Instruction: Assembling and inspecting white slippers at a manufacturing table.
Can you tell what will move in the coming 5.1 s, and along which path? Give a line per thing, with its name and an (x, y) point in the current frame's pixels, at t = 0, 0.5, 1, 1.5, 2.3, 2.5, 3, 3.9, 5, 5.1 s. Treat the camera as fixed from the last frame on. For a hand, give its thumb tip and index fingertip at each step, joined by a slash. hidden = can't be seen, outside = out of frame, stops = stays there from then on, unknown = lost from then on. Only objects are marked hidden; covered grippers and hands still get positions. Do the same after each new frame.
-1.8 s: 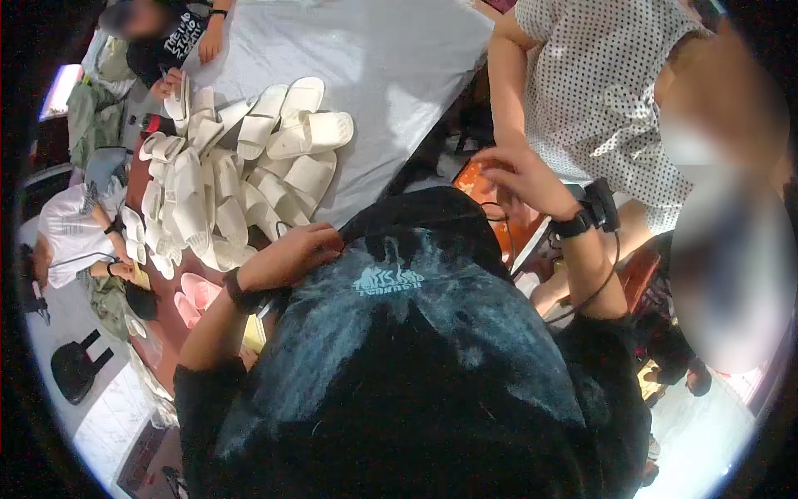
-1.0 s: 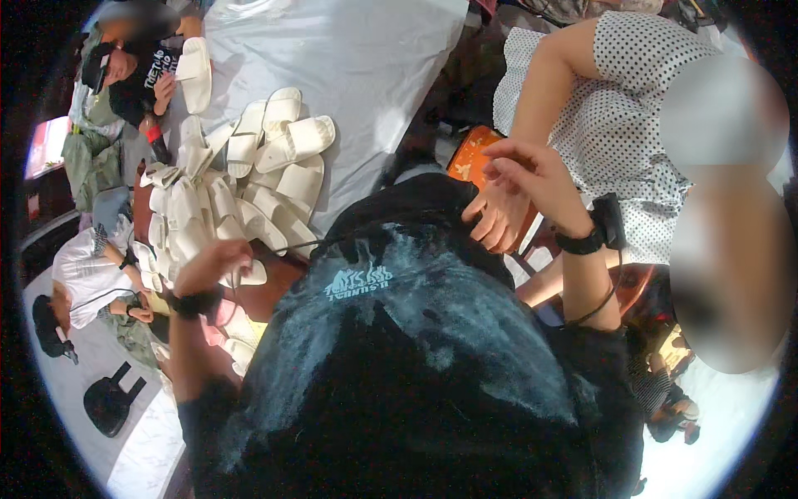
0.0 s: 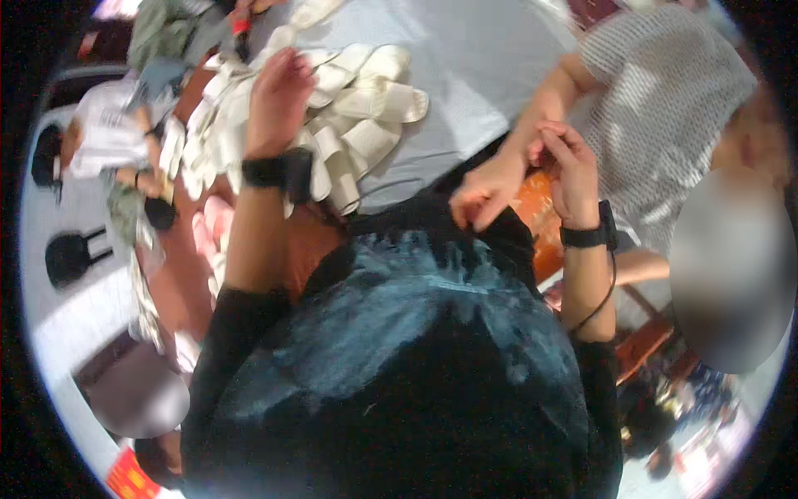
left hand: (281, 65)/(295, 54) (152, 169)/(152, 166) (277, 198)/(273, 182) (317, 174)/(313, 147) (421, 164)/(437, 150) (416, 146)/(422, 121) (432, 122)/(440, 130) (339, 74)/(357, 72) (315, 96)/(314, 90) (313, 101)/(313, 95)
right hand: (547, 133)/(537, 127) (542, 105)/(530, 92) (443, 91)/(427, 86) (412, 175)/(389, 165) (380, 80)/(374, 82) (403, 60)/(397, 59) (405, 40)/(404, 38) (400, 45)/(395, 44) (321, 143)/(337, 149) (336, 120)/(348, 128)

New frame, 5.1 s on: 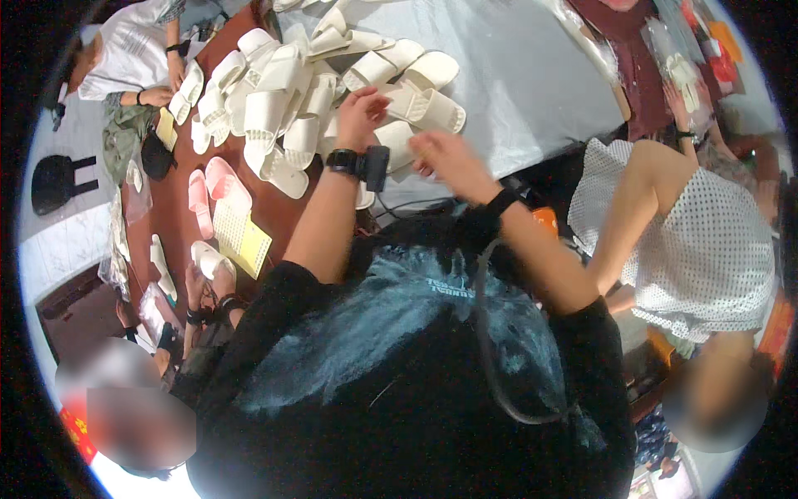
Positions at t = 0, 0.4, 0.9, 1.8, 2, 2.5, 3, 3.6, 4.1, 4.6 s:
white slipper: (425, 107) (424, 108) (477, 100) (508, 101) (518, 95) (508, 95) (497, 98) (492, 89) stops
white slipper: (426, 74) (426, 74) (426, 74) (434, 73) (468, 80) (464, 95) (457, 115) (462, 116) (453, 100) (453, 100)
left hand: (373, 95)/(372, 87) (395, 119)/(397, 111) (470, 102)/(463, 82) (435, 105)/(448, 84) (475, 117)/(483, 90) (466, 85)/(480, 58) (473, 101)/(473, 71) (464, 95)/(452, 63) (410, 178)/(415, 166) (386, 250)/(390, 244)
right hand: (411, 143)/(415, 151) (554, 107)/(544, 107) (543, 153)/(536, 153) (470, 125)/(476, 109) (486, 109)/(497, 94) (506, 138)/(523, 129) (496, 137)/(505, 124) (521, 152)/(529, 142) (474, 205)/(471, 194) (468, 254)/(469, 242)

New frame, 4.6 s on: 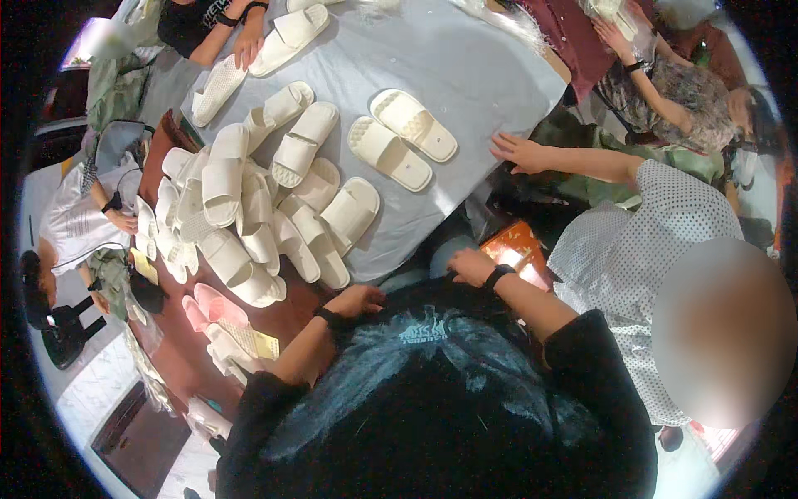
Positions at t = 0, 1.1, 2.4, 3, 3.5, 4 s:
left hand: (379, 310)/(381, 303) (351, 264)/(355, 262) (389, 156)/(388, 150) (403, 133)/(394, 114) (406, 133)/(392, 118) (405, 148)/(393, 126)
right hand: (456, 281)/(452, 270) (427, 249)/(430, 247) (488, 226)/(484, 215) (515, 227)/(507, 222) (477, 187)/(471, 182) (459, 168)/(457, 159)

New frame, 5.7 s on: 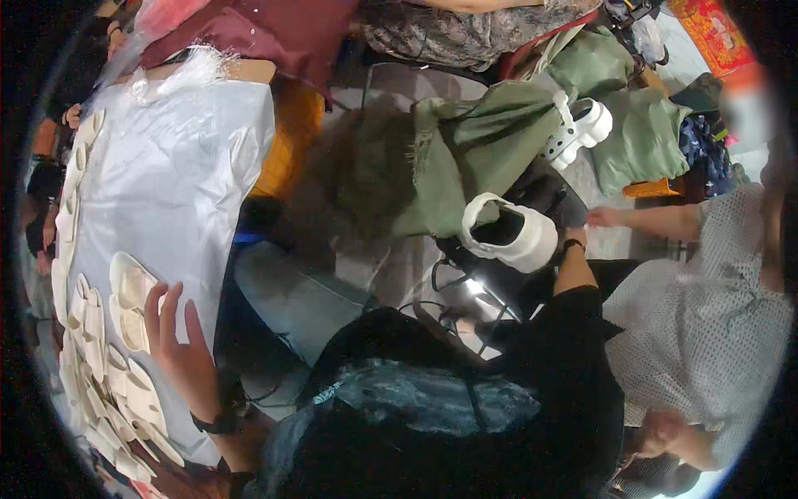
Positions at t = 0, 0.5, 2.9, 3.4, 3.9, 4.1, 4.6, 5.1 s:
white slipper: (135, 284) (135, 284) (135, 284) (135, 284) (135, 284) (127, 277) (228, 0) (183, 45)
white slipper: (130, 322) (130, 322) (130, 322) (130, 322) (130, 322) (137, 316) (230, 35) (204, 49)
white slipper: (143, 397) (143, 397) (143, 397) (143, 397) (143, 397) (143, 397) (143, 397) (137, 378)
left hand: (183, 306)/(175, 286) (134, 352)/(123, 339) unknown
right hand: (565, 225)/(572, 231) (602, 191)/(611, 186) (104, 176)/(94, 148) (66, 250)/(58, 225) (145, 331)/(131, 328) (140, 305)/(133, 291) (215, 37)/(212, 35) (191, 83)/(188, 73)

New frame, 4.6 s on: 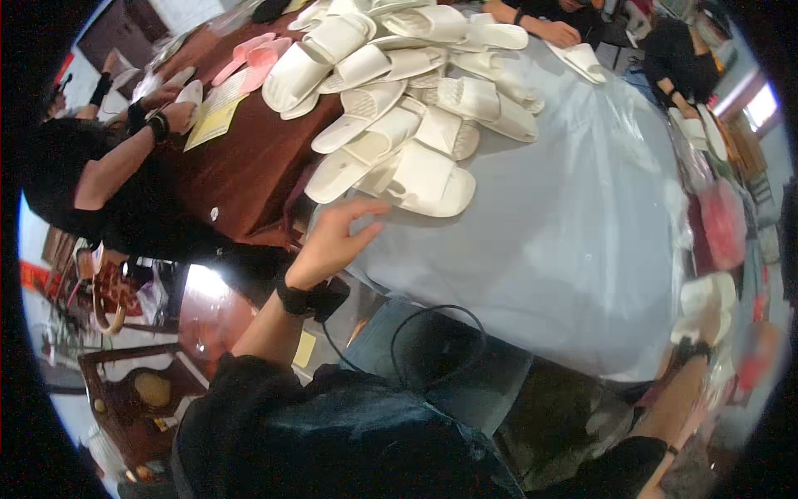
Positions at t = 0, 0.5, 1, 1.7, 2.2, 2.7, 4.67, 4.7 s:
white slipper: (716, 303) (702, 293) stops
white slipper: (692, 312) (695, 324) (688, 334) stops
white slipper: (416, 181) (445, 193) (501, 208) (568, 281) (577, 262) (570, 262) (657, 268) (663, 271)
white slipper: (364, 152) (364, 152) (364, 152) (498, 265) (529, 246) (520, 240) (613, 241) (622, 242)
left hand: (380, 229)/(387, 207) (466, 243)/(479, 208) (472, 228)/(493, 195) (479, 235)/(505, 205) (482, 302)/(520, 273) (520, 282)/(554, 262) (453, 263)/(465, 250) (452, 261)/(464, 247)
right hand: (693, 292)/(694, 284) (674, 296)/(680, 285) (535, 237)/(550, 189) (590, 274)/(606, 250) (595, 285)/(621, 252) (586, 277)/(606, 239) (612, 251)/(622, 246) (625, 250)/(633, 248)

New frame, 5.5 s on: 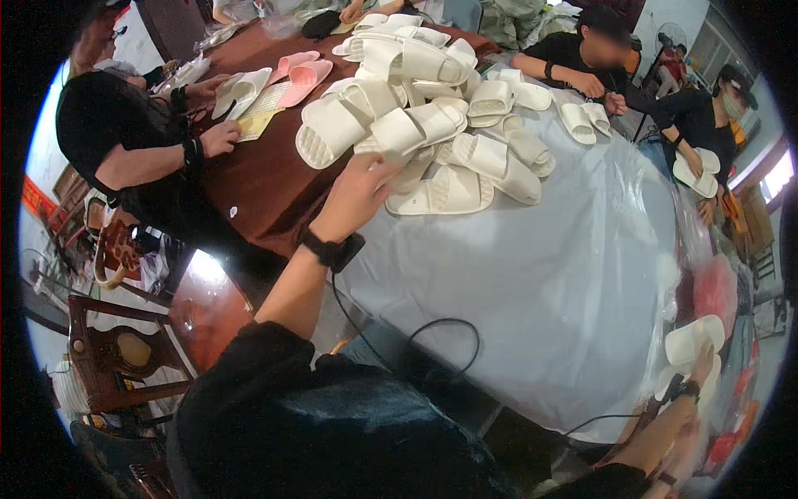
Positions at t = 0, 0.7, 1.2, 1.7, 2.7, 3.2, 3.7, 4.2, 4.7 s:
white slipper: (702, 334) (675, 339) stops
white slipper: (685, 349) (664, 381) stops
white slipper: (407, 132) (516, 208) (594, 344) (593, 335) (544, 313) stops
white slipper: (438, 120) (492, 201) (537, 300) (554, 307) (511, 294) (520, 269) (509, 274) stops
left hand: (390, 189)/(399, 169) (468, 235)/(479, 214) (511, 306)/(524, 302) (531, 289)/(552, 282) (484, 297)/(516, 273) (526, 307)/(543, 291) (515, 320)/(536, 303) (502, 374)/(509, 371) (459, 349)/(460, 344)
right hand: (704, 344)/(709, 340) (630, 304)/(635, 275) (616, 372)/(623, 364) (654, 303)/(652, 289) (595, 353)/(610, 346) (628, 343)/(635, 343) (605, 403)/(607, 401) (536, 417)/(535, 416) (518, 375)/(517, 373)

